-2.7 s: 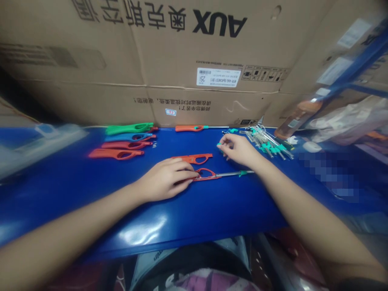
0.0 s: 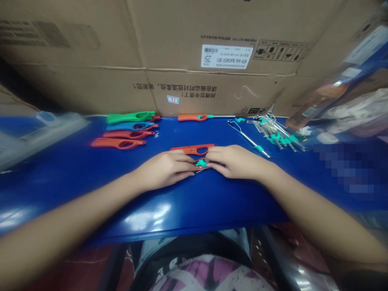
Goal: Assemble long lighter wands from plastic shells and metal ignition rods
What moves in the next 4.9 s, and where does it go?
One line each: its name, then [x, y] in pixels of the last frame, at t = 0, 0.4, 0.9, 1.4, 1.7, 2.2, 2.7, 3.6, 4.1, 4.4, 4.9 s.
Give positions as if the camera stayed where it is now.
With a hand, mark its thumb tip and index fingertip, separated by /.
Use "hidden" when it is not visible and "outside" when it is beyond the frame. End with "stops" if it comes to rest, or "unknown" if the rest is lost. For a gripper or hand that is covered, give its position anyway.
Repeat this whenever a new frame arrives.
orange lighter shell with metal rod: [198, 169] [197, 170] [196, 170] [195, 171] [195, 171] [195, 170] [193, 169] [193, 163] stops
left hand: [193, 174]/[201, 172] [194, 173]/[200, 167] [193, 172]/[198, 166] [193, 173]/[197, 166] [193, 173]/[197, 167] [193, 173]/[198, 159] [193, 174]/[205, 158] [196, 167]/[201, 160] stops
right hand: [209, 166]/[211, 168] [210, 169]/[212, 172] [209, 169]/[212, 172] [208, 169]/[210, 172] [208, 169]/[209, 174] [208, 169]/[208, 174] [206, 169]/[205, 171] [202, 169]/[203, 166] [201, 170]/[199, 168] [200, 169]/[198, 169] [201, 167]/[200, 158]

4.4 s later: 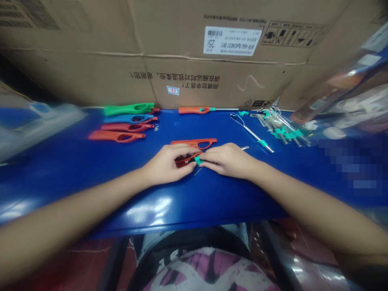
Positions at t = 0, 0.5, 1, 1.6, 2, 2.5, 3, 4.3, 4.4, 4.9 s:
orange lighter shell with metal rod: [193, 158] [193, 157] [193, 157] [193, 161] [194, 162] [195, 163] [202, 163] [209, 158] [209, 158] [193, 158]
teal plastic trigger: [198, 160] [197, 158] [198, 159] [197, 160] [198, 161] [198, 161] [200, 159] [206, 156] stops
small metal igniter part: hidden hidden hidden hidden hidden hidden hidden [252, 121] [246, 118] [202, 156]
right hand: [202, 164]/[199, 163] [203, 162]/[201, 152] [203, 161]/[198, 153] [203, 163]/[201, 157] [206, 160]/[201, 155] [212, 161]/[205, 158] [219, 142]/[216, 142] [252, 128]/[251, 120] [246, 126]/[244, 120] [198, 161]/[198, 157]

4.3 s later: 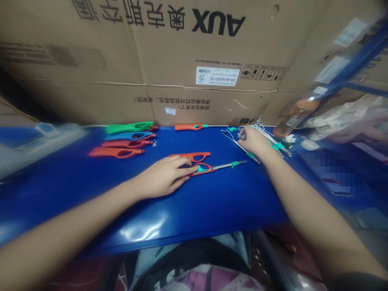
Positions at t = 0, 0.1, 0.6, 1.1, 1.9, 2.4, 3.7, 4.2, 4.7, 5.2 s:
orange lighter shell with metal rod: [203, 171] [204, 170] [189, 170] [191, 173] stops
small metal igniter part: [240, 136] [234, 134] [197, 169] [189, 154] [193, 163] [194, 167] stops
left hand: [188, 176]/[201, 170] [190, 176]/[201, 170] [196, 175]/[200, 162] [191, 160]/[195, 160] [191, 163]/[191, 168] [192, 167]/[195, 167] [192, 165]/[191, 173] [192, 168]/[192, 173] [192, 170]/[193, 174] [192, 166]/[193, 172]
right hand: [241, 142]/[239, 135] [235, 140]/[233, 135] [193, 173]/[193, 170] [201, 175]/[199, 173] [198, 170]/[201, 169] [196, 169]/[200, 167] [197, 171]/[198, 172] [197, 171]/[200, 173] [197, 173]/[199, 174] [198, 170]/[200, 170]

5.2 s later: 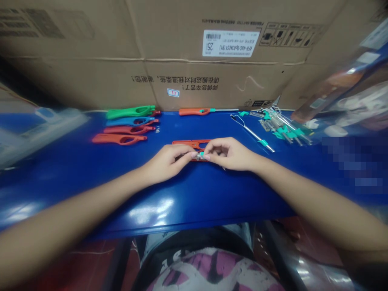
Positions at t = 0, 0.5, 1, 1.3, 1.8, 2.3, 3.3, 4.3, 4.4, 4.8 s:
left hand: [198, 154]/[199, 160] [197, 154]/[197, 160] [198, 155]/[198, 161] [198, 154]/[197, 162] [197, 151]/[198, 158] [197, 153]/[198, 159] [193, 157]/[197, 154] [191, 154]/[192, 152] stops
right hand: [203, 158]/[206, 158] [203, 156]/[205, 159] [204, 157]/[205, 161] [203, 157]/[205, 162] [205, 154]/[205, 157] [204, 154]/[204, 158] [206, 159]/[198, 149] [209, 156]/[201, 153] stops

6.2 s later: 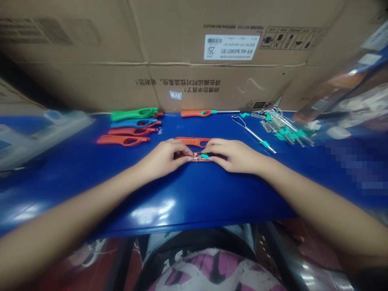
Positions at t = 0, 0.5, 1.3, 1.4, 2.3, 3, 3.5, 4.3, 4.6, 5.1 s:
orange shell cover half: [195, 141] [195, 141] [195, 141] [195, 141] [195, 142] [202, 140] [201, 150] [198, 157] stops
left hand: [193, 158]/[194, 158] [191, 159]/[191, 155] [193, 165]/[201, 159] [194, 165]/[205, 162] [194, 163]/[204, 160] [190, 152]/[197, 139] [190, 158]/[194, 151] [191, 164]/[195, 156] stops
right hand: [211, 158]/[202, 156] [213, 160]/[207, 158] [218, 156]/[210, 156] [221, 158]/[211, 157] [224, 144]/[211, 144] [219, 138]/[221, 139] [213, 148]/[205, 142] [211, 163]/[204, 153] stops

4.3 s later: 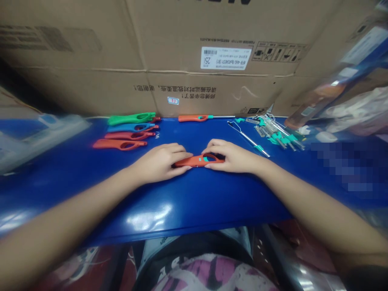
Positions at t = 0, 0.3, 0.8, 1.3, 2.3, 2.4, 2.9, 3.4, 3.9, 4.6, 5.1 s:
orange lighter shell with metal rod: [199, 165] [199, 165] [199, 165] [199, 162] [197, 154] [197, 154] [197, 162] stops
orange shell cover half: [195, 161] [195, 161] [195, 162] [196, 159] [195, 150] [195, 151] [194, 160] stops
left hand: [188, 168]/[192, 160] [189, 168]/[193, 159] [188, 168]/[193, 159] [188, 166]/[192, 159] [190, 159]/[189, 158] [191, 149]/[189, 158] [199, 169]/[201, 161] [193, 168]/[195, 161] [190, 167]/[189, 162] [189, 164]/[184, 163] [193, 172]/[200, 160]
right hand: [207, 167]/[201, 157] [208, 166]/[202, 157] [207, 168]/[201, 157] [210, 165]/[202, 158] [210, 154]/[206, 150] [208, 156]/[203, 149] [205, 164]/[201, 161] [211, 162]/[206, 155] [213, 161]/[214, 160] [211, 164]/[218, 164] [215, 158]/[217, 161]

